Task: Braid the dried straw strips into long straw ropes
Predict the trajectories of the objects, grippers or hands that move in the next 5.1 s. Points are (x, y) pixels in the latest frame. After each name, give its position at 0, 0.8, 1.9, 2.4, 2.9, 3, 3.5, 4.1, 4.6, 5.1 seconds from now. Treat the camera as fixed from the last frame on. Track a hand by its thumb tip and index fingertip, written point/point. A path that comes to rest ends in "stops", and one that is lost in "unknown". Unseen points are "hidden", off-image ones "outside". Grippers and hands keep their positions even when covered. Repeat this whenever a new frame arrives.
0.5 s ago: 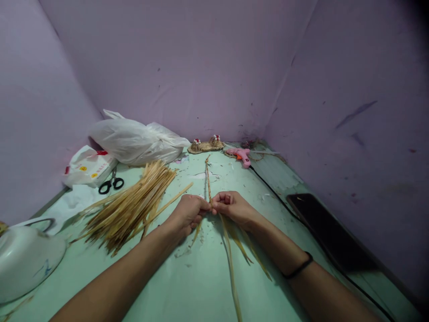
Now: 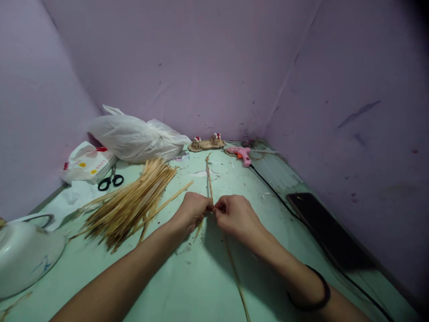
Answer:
left hand: (212, 207)/(204, 204) (210, 206)/(208, 207) (216, 219)/(215, 223) (206, 211)/(205, 215) (207, 209)/(204, 211) (207, 208)/(204, 210) (210, 210)/(207, 214) (210, 209)/(208, 213) (208, 209)/(204, 214) (204, 214)/(200, 216)
right hand: (219, 211)/(216, 216) (216, 199)/(213, 201) (207, 208)/(210, 208) (207, 209)/(207, 211) (231, 215)/(233, 220) (232, 227)/(234, 231) (241, 240)/(239, 244) (242, 237)/(242, 240) (209, 208)/(211, 212) (210, 215)/(209, 220)

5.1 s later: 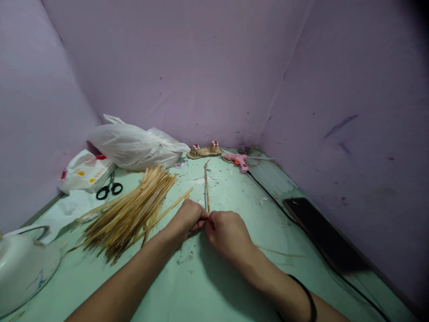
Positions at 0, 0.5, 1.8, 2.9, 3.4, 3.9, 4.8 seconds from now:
dried straw strip: (161, 237) (161, 237) (161, 237) hidden (159, 243) (183, 196) (242, 235)
left hand: (205, 221)/(202, 223) (208, 220)/(202, 220) (213, 224)/(212, 229) (209, 223)/(207, 223) (210, 227)/(207, 224) (206, 222)/(202, 221) (211, 219)/(205, 224)
right hand: (211, 222)/(210, 227) (218, 199)/(216, 211) (210, 219)/(210, 219) (232, 207)/(232, 210) (185, 201)/(191, 201) (219, 151)/(221, 155) (213, 215)/(218, 223)

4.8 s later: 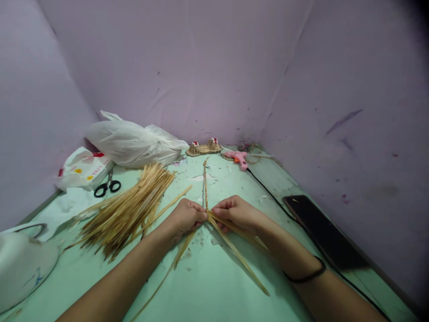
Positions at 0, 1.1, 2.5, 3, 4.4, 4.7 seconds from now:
dried straw strip: (240, 233) (226, 275) hidden hidden hidden hidden
right hand: (211, 213)/(217, 221) (209, 216)/(211, 220) (206, 219)/(207, 218) (207, 219)/(207, 219) (212, 210)/(211, 215) (212, 221)/(212, 225)

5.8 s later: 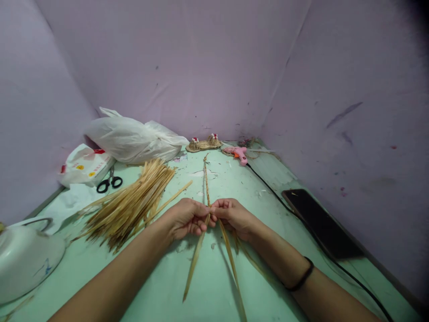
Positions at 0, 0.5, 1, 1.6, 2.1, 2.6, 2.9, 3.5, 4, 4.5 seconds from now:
left hand: (209, 212)/(212, 217) (206, 219)/(205, 221) (207, 220)/(206, 223) (206, 219)/(205, 221) (206, 220)/(204, 226) unknown
right hand: (209, 211)/(214, 216) (216, 216)/(213, 221) (213, 228)/(211, 235) (215, 208)/(215, 211) (211, 220)/(213, 225) (210, 219)/(212, 219) (209, 216)/(213, 221) (216, 220)/(213, 224) (213, 232)/(208, 237) (213, 211)/(212, 214)

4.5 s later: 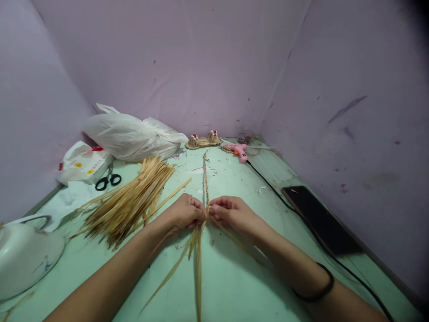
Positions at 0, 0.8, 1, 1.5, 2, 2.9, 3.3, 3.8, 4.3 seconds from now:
left hand: (206, 218)/(206, 220) (223, 243)/(213, 247) (205, 210)/(206, 214) (209, 222)/(207, 226) (206, 224)/(208, 226) (210, 234)/(206, 244) (209, 215)/(208, 220) (210, 226)/(206, 230) (206, 228)/(205, 232)
right hand: (212, 208)/(210, 210) (209, 218)/(211, 220) (208, 217)/(211, 220) (218, 221)/(213, 223) (210, 239)/(209, 245) (213, 223)/(212, 224) (210, 222)/(213, 223) (213, 224)/(211, 223) (216, 232)/(214, 239)

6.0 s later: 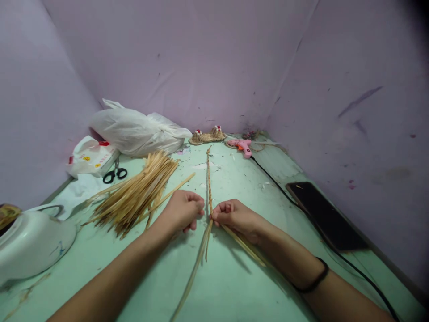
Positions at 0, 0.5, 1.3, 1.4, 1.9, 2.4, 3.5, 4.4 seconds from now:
left hand: (208, 207)/(208, 215) (213, 221)/(212, 223) (210, 223)/(212, 225) (212, 223)/(212, 224) (216, 222)/(211, 224) (211, 223)/(209, 230) (216, 223)/(214, 230) unknown
right hand: (213, 220)/(216, 222) (215, 223)/(215, 222) (215, 238)/(214, 244) (214, 231)/(219, 240) (218, 209)/(224, 220) (215, 223)/(218, 227) (210, 225)/(213, 226) (185, 174)/(193, 182)

